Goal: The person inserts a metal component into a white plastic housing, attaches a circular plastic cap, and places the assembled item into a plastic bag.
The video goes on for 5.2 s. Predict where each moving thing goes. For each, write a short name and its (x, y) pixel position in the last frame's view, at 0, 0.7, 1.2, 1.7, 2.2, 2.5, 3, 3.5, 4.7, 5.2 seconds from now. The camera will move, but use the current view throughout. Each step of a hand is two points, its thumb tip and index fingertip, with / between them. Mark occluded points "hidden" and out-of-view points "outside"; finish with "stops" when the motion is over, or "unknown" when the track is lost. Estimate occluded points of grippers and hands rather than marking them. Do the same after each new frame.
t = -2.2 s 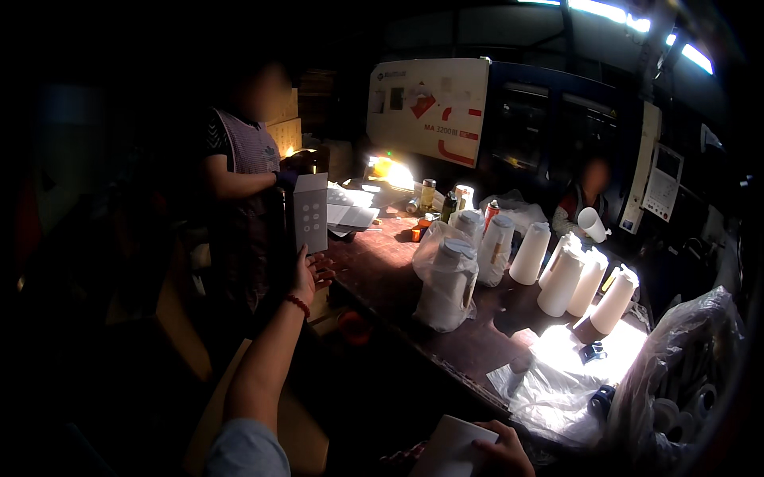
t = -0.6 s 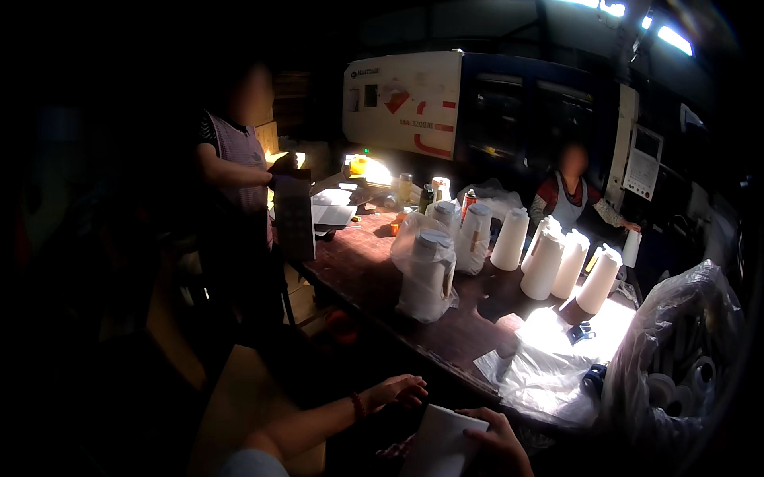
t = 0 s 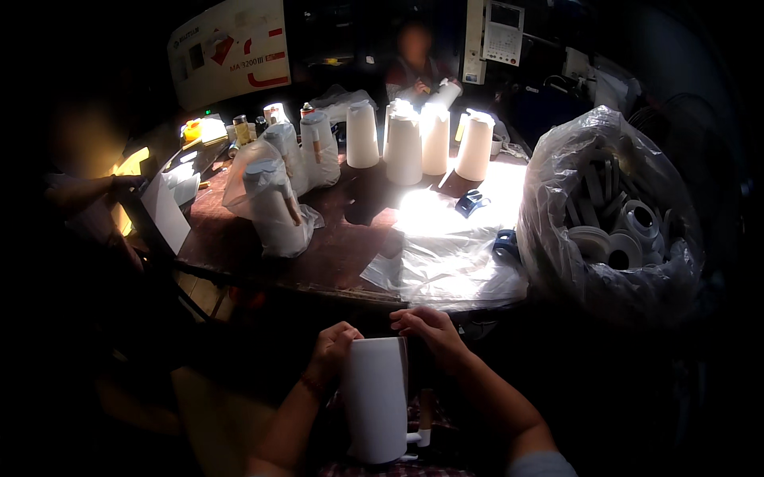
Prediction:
white plastic jug with wooden handle: (377, 398) (372, 382) (372, 383) (372, 383) (372, 383) (370, 394) (314, 383) (328, 226) (286, 200) (286, 210)
clear plastic bag: (442, 265) (431, 260) (373, 290) (348, 298) (379, 366) (376, 386) (330, 384) (328, 224) (284, 200) (287, 213)
white plastic jug with wooden handle: (403, 148) (403, 148) (403, 148) (403, 148) (403, 148) (403, 148) (403, 148) (403, 148) (400, 154) (361, 250)
left hand: (352, 329)/(360, 344) (369, 318)/(377, 325) (358, 322)/(354, 320) (352, 326)/(357, 325) (332, 420)/(336, 421) (334, 474)/(341, 472) (299, 411)/(304, 410) (305, 317)/(296, 304) (294, 256)/(266, 243) (366, 420)/(362, 415)
right hand: (409, 316)/(397, 318) (405, 288)/(405, 294) (412, 297)/(403, 302) (397, 303)/(391, 310) (435, 366)/(433, 372) (429, 449)/(417, 427) (381, 410)/(374, 398) (358, 226)/(355, 231) (412, 150)/(413, 145) (412, 296)/(404, 291)

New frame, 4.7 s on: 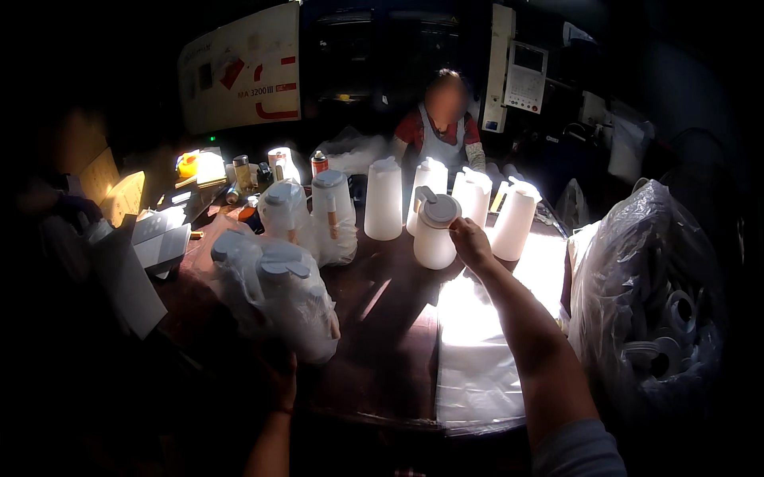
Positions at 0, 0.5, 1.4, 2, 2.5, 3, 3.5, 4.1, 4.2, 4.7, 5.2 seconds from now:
clear plastic bag: (294, 304) (296, 325) stops
white plastic jug with wooden handle: (436, 234) (396, 384) outside (360, 476) outside outside outside outside outside outside outside
left hand: (305, 362)/(269, 341) outside (402, 428)/(396, 440) (340, 450)/(334, 439) outside outside outside/(398, 473) (318, 441)/(379, 434) (326, 441)/(384, 435) (364, 435)/(413, 445) (425, 463)/(448, 461)
right hand: (452, 232)/(453, 225) (455, 428)/(448, 425) outside unknown

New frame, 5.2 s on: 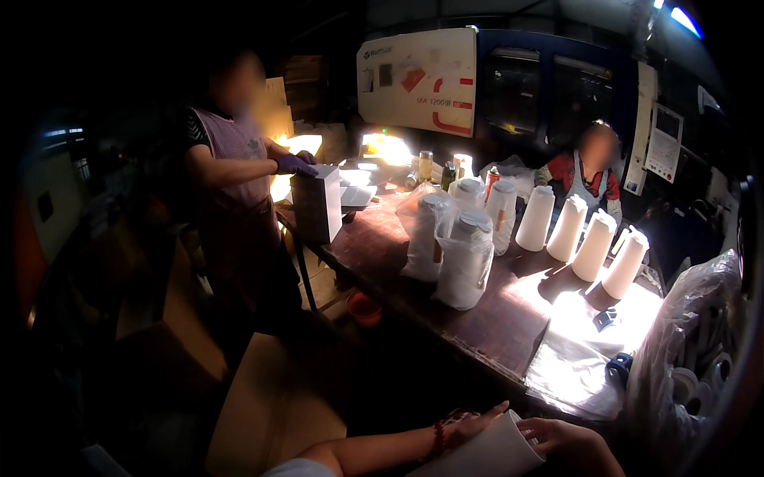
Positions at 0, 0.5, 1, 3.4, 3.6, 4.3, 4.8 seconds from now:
white plastic jug with wooden handle: (483, 453) outside (522, 469) (451, 403) (465, 402) (470, 419) (479, 424)
shiny metal flask liner: hidden hidden hidden (487, 388) (503, 390) hidden hidden
round white plastic cap: hidden hidden hidden (578, 367) (539, 368) (533, 409) (542, 416)
left hand: (505, 407)/(514, 425) (452, 474)/(453, 464) (481, 459)/(480, 420) (392, 401)/(428, 404) (395, 400)/(429, 404) (396, 403)/(425, 408) (404, 410)/(430, 420)
right hand: (523, 452)/(517, 431) outside/(548, 443) outside/(555, 441) (611, 366)/(606, 346) (545, 390)/(548, 358) (521, 428)/(534, 383) (530, 440)/(540, 390)

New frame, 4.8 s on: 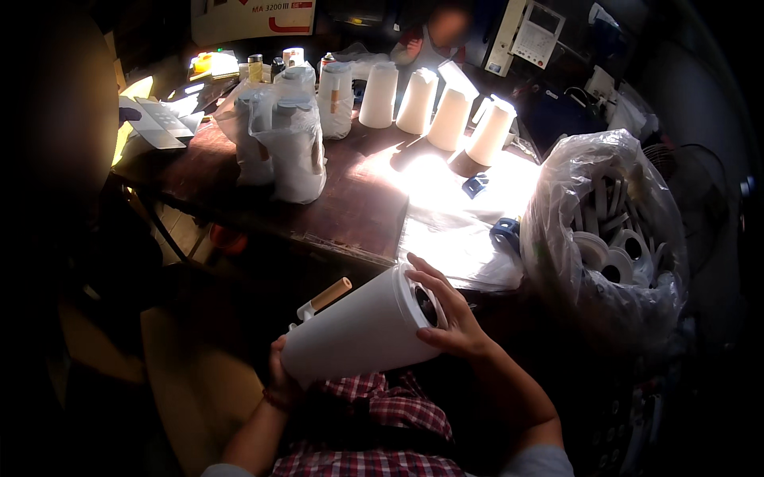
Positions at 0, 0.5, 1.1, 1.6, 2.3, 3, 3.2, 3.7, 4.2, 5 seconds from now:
white plastic jug with wooden handle: (358, 327) (354, 339) (339, 351) (342, 336) (358, 333) (371, 348) (357, 353) (339, 343) (362, 360) (373, 392)
round white plastic cap: (423, 304) (424, 320) (414, 335) (434, 314) (456, 310) (486, 320) (457, 326) (432, 322) (412, 344) (419, 401)
left hand: (282, 334)/(313, 335) (282, 334)/(316, 337) (272, 339)/(303, 338) (256, 335)/(289, 324) (289, 347)/(273, 298) (259, 353)/(290, 323) (266, 335)/(299, 325) (261, 321)/(291, 319) (309, 353)/(329, 365) (324, 349)/(346, 370)
right hand: (418, 336)/(409, 273) (416, 360)/(404, 288) (406, 379)/(392, 305) (441, 316)/(410, 277) (458, 308)/(422, 285) (472, 309)/(451, 284) (467, 339)/(456, 289) (437, 362)/(428, 317) (453, 428)/(431, 437) (438, 426)/(433, 407)

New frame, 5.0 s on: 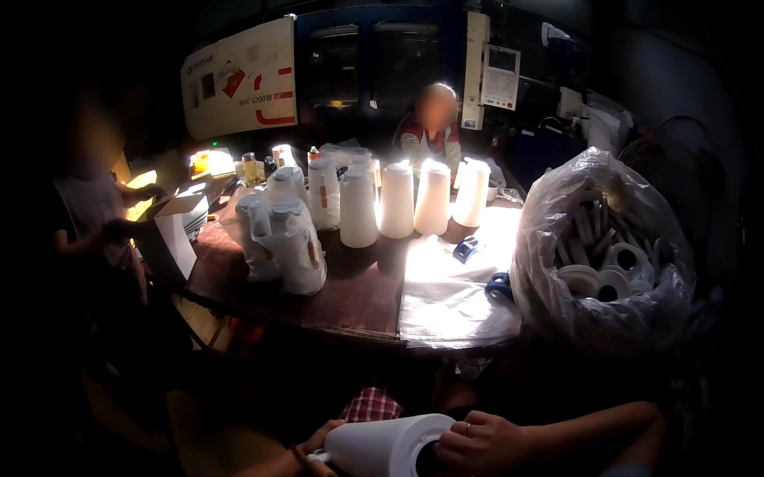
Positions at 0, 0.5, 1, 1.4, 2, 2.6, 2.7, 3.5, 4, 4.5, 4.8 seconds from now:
white plastic jug with wooden handle: (384, 448) (394, 403) (408, 401) (388, 419) (379, 401) (379, 401) (379, 401) (352, 430) (370, 321) (309, 248) (285, 237)
round white plastic cap: (424, 448) (476, 393) (446, 359) (391, 374) hidden hidden hidden hidden hidden hidden hidden
clear plastic bag: (454, 298) (454, 298) (454, 298) (454, 298) (406, 304) (371, 361) (376, 377) (355, 431) (358, 315) (302, 244) (280, 233)
white plastic jug with wooden handle: (358, 206) (358, 206) (358, 206) (358, 206) (358, 206) (358, 206) (358, 206) (358, 206) (358, 206) (358, 206) (335, 198)
left hand: (340, 420)/(363, 436) (332, 426)/(312, 381) (387, 475)/(396, 463) (384, 370)/(390, 365) (386, 350)/(392, 360) (352, 395)/(349, 392) (351, 406)/(350, 403) outside/(374, 472) (352, 331)/(344, 320) (291, 240)/(280, 235) (271, 232)/(260, 231)
right hand: (445, 467)/(438, 452) (455, 392)/(445, 400) (464, 347)/(439, 356) (397, 361)/(392, 368) (406, 336)/(404, 344) (418, 387)/(423, 398) (420, 405)/(423, 414) (407, 442)/(402, 439) (412, 294)/(404, 311) (364, 207)/(366, 196) (338, 199)/(339, 187)

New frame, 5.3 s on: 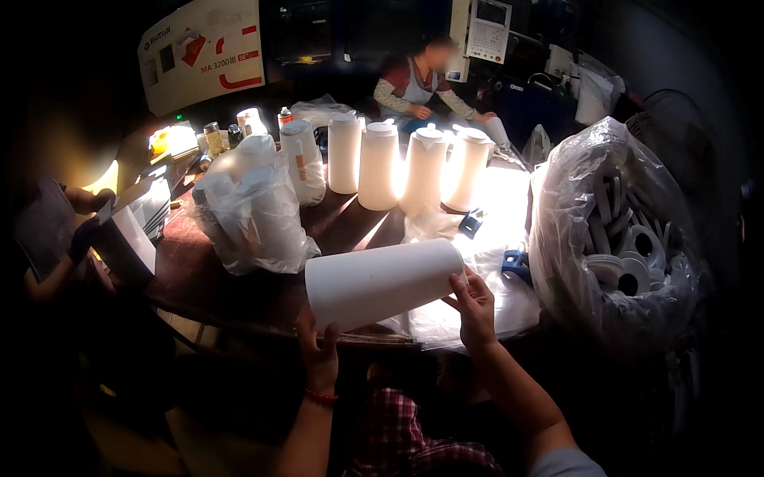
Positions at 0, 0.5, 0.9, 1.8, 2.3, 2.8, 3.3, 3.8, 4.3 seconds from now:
white plastic jug with wooden handle: (382, 284) (433, 403) (423, 426) (418, 407) (404, 398) (420, 440) (403, 439) (407, 436) (418, 438)
shiny metal flask liner: hidden hidden hidden (634, 426) (644, 422) (631, 372) (396, 352) (414, 346) (428, 394)
left hand: (332, 326)/(316, 305) (394, 382)/(385, 392) (410, 378)/(398, 399) (408, 356)/(408, 357) (391, 351)/(374, 341) (412, 400)/(424, 384) (356, 347)/(407, 342) (383, 346)/(420, 345) (385, 381)/(429, 374)
right hand: (455, 278)/(449, 280) (529, 408)/(522, 413) (418, 444)/(414, 414) (630, 428)/(638, 424) (644, 422)/(646, 426) (652, 392)/(658, 387) (434, 405)/(425, 396) (422, 318)/(419, 304) (453, 418)/(418, 371)

